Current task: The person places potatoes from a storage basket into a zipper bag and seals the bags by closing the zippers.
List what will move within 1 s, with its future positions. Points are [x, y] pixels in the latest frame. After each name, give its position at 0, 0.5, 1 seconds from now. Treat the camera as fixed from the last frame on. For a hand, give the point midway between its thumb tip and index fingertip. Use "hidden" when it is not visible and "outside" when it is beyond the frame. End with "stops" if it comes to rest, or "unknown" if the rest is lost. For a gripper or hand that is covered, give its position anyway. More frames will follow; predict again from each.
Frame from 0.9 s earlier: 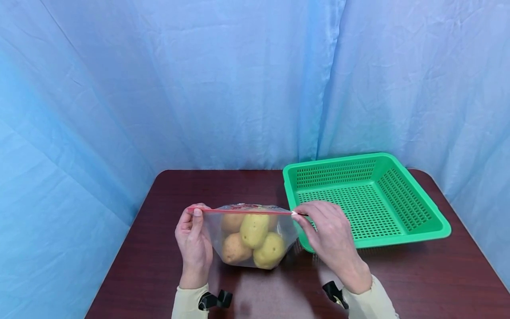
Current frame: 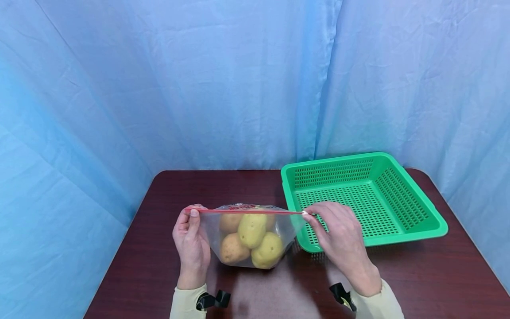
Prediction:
left hand: [204, 206] [201, 209] [222, 215]
right hand: [308, 213] [306, 213] [290, 220]

